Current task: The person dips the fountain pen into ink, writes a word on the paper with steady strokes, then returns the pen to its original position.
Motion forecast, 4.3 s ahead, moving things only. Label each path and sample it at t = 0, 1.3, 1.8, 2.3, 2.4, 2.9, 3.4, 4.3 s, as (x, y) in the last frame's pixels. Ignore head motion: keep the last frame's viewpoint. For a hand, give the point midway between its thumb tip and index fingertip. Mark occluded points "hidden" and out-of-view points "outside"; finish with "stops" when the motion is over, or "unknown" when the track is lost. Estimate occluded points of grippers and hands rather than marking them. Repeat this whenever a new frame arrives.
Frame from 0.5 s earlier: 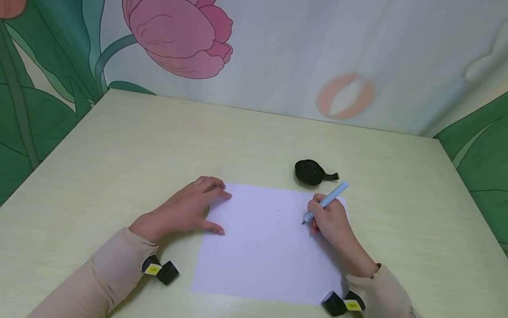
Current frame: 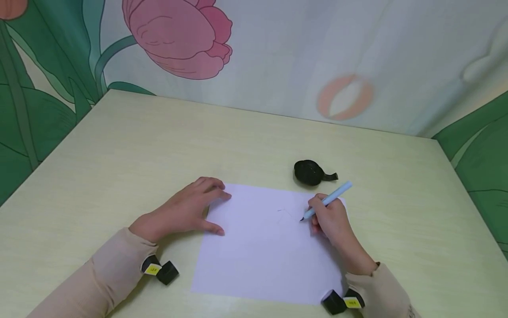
light blue fountain pen: (326, 201) (348, 187) (351, 186) (350, 186) (349, 186) (344, 187) (340, 189) (331, 193)
right hand: (306, 202) (328, 176) (336, 175) (335, 178) (334, 178) (336, 180) (330, 183) (326, 188)

